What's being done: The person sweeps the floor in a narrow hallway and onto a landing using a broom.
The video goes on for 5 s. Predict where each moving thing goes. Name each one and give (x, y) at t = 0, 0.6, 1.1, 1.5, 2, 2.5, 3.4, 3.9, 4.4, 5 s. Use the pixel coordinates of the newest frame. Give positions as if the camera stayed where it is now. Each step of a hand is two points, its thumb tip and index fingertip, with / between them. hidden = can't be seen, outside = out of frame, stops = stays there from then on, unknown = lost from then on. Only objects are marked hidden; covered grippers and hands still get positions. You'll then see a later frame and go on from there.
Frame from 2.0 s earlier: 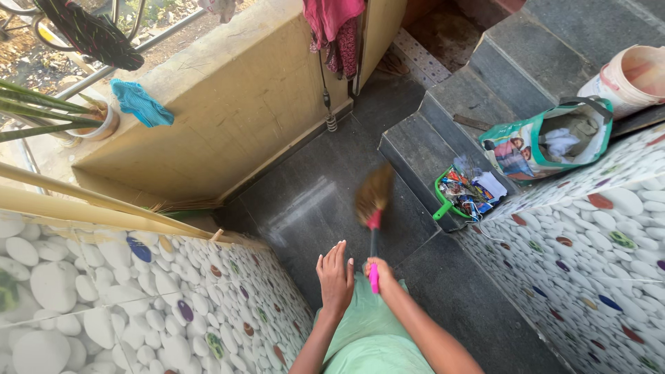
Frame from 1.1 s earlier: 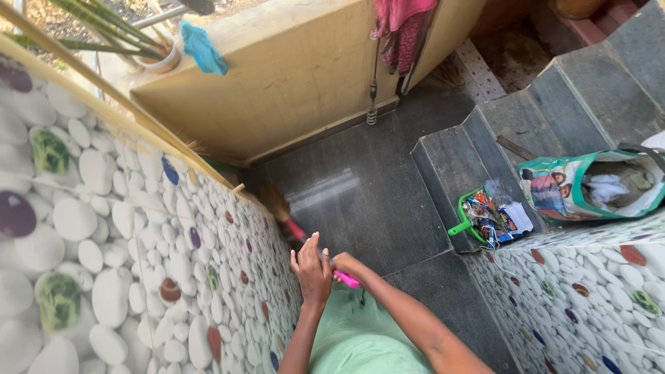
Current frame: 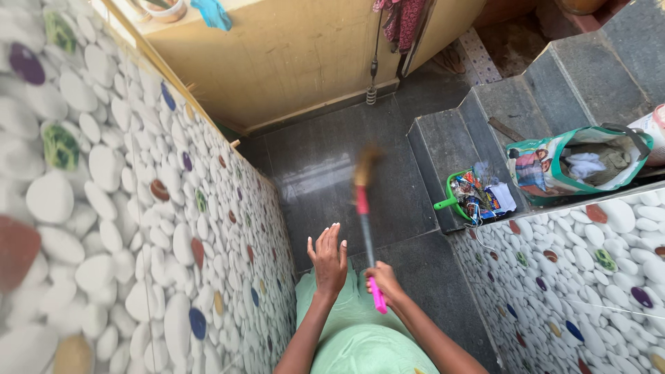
grass broom with pink and gray handle: (365, 218) (350, 230) (337, 235) (344, 238) (313, 241) (379, 245) (400, 254) (330, 290) (414, 262) (372, 288)
left hand: (344, 243)/(337, 226) (336, 277)/(325, 260) (333, 269)/(323, 252) (341, 268)/(333, 249) (346, 270)/(338, 251) (333, 282)/(323, 264) (353, 293)/(345, 272) (378, 288)/(368, 265) (375, 289)/(366, 266) (381, 294)/(373, 271)
right hand: (365, 272)/(368, 271) (369, 268)/(368, 271) (366, 293)/(367, 289) (360, 278)/(361, 281) (351, 296)/(348, 294) (376, 293)/(380, 294) (397, 308)/(402, 309) (378, 337)/(377, 337) (411, 319)/(413, 318) (407, 335)/(407, 338)

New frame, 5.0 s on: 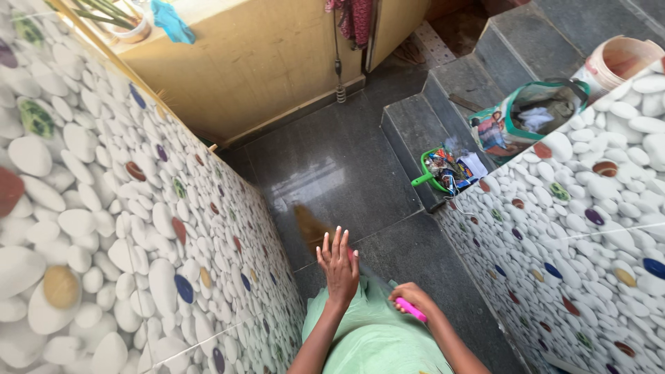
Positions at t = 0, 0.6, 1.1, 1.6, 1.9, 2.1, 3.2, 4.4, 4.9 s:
grass broom with pink and gray handle: (352, 257) (322, 237) (339, 228) (288, 212) (313, 200) (342, 184) (315, 149) (240, 127) (286, 109)
left hand: (356, 252)/(346, 231) (327, 260)/(312, 242) (311, 259)/(296, 242) (305, 227)/(292, 209) (300, 211)/(289, 195) (293, 204)/(283, 188) (268, 156)/(257, 142) (253, 113)/(241, 103) (256, 112)/(245, 102)
right hand: (389, 295)/(389, 297) (362, 293)/(358, 288) (358, 266)/(359, 268) (327, 257)/(328, 256) (330, 231)/(330, 234) (341, 220)/(343, 222) (318, 198)/(322, 199) (276, 143)/(278, 144) (306, 141)/(308, 143)

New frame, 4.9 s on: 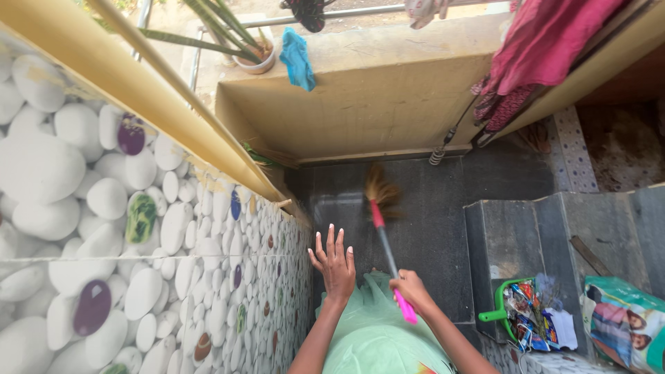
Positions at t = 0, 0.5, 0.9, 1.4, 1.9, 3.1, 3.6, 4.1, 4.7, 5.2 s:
grass broom with pink and gray handle: (381, 231) (347, 228) (433, 234) (448, 266) (445, 323) outside (351, 364) (417, 370) (361, 317) (405, 309)
left hand: (351, 249)/(342, 231) (370, 253)/(364, 234) (378, 264)/(373, 243) (403, 300)/(402, 278) (418, 363)/(424, 341) outside outside outside outside/(372, 350) (373, 351)/(372, 328)
right hand: (392, 284)/(393, 285) (378, 270)/(378, 273) (439, 268)/(440, 274) (443, 293)/(442, 299) (431, 356)/(429, 362) outside outside outside (374, 364)/(373, 366) (387, 372)/(392, 372)

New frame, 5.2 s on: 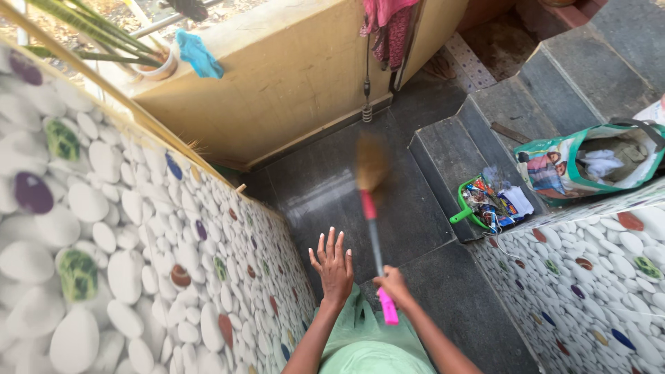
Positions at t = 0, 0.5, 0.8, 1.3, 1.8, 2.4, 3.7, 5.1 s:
grass broom with pink and gray handle: (372, 221) (335, 222) (402, 219) (346, 244) (391, 273) (353, 315) (438, 340) (413, 324)
left hand: (349, 251)/(341, 234) (341, 244)/(335, 229) (348, 248)/(348, 237) (368, 262)/(362, 245) (378, 295)/(371, 277) (399, 343)/(386, 322) (436, 364)/(429, 340) (412, 370)/(404, 347)
right hand: (376, 279)/(380, 277) (354, 257)/(355, 259) (398, 257)/(399, 258) (378, 311)/(379, 314) (407, 315)/(407, 318) (402, 372)/outside outside outside

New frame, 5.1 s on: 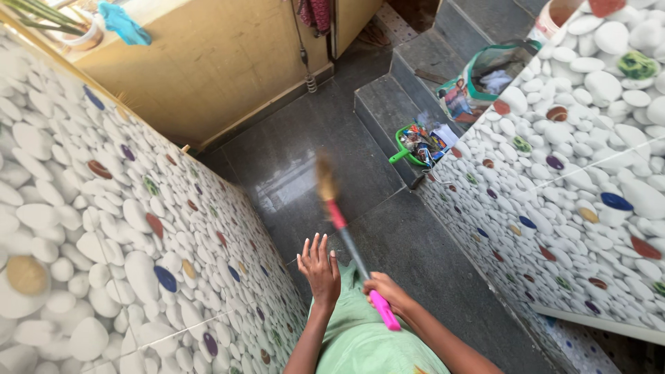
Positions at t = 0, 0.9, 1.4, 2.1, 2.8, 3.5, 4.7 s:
grass broom with pink and gray handle: (342, 229) (353, 197) (277, 197) (288, 161) (307, 148) (371, 182) (360, 233)
left hand: (332, 252)/(325, 236) (315, 219)/(309, 205) (305, 198)/(297, 183) (283, 176)/(274, 162) (275, 168)/(267, 154) (347, 197)/(348, 181) (386, 254)/(385, 236)
right hand: (366, 286)/(368, 285) (355, 246)/(358, 243) (311, 225)/(309, 231) (307, 208)/(311, 208) (318, 173)/(319, 175) (373, 211)/(372, 215) (389, 282)/(388, 284)

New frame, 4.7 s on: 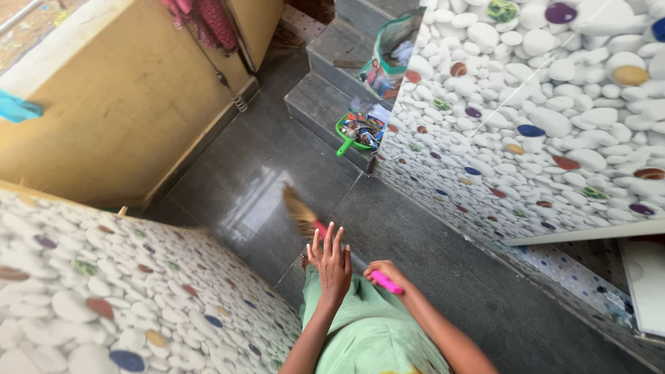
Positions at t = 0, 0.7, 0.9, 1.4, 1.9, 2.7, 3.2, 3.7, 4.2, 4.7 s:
grass broom with pink and gray handle: (323, 233) (285, 266) (283, 270) (323, 230) (278, 264) (254, 254) (301, 194) (204, 222) (253, 178) (173, 211)
left hand: (347, 246)/(341, 229) (325, 251)/(314, 234) (315, 249)/(303, 234) (290, 259)/(277, 247) (288, 268)/(273, 256) (268, 264)/(253, 253) (245, 235)/(232, 224) (221, 209)/(208, 199) (183, 205)/(171, 198) (176, 203)/(163, 195)
right hand: (364, 269)/(364, 272) (343, 285)/(342, 288) (332, 284)/(331, 289) (345, 286)/(348, 281) (327, 281)/(326, 282) (306, 277)/(307, 278) (315, 228)/(315, 230) (260, 239)/(259, 240) (265, 216)/(267, 216) (228, 227)/(229, 230)

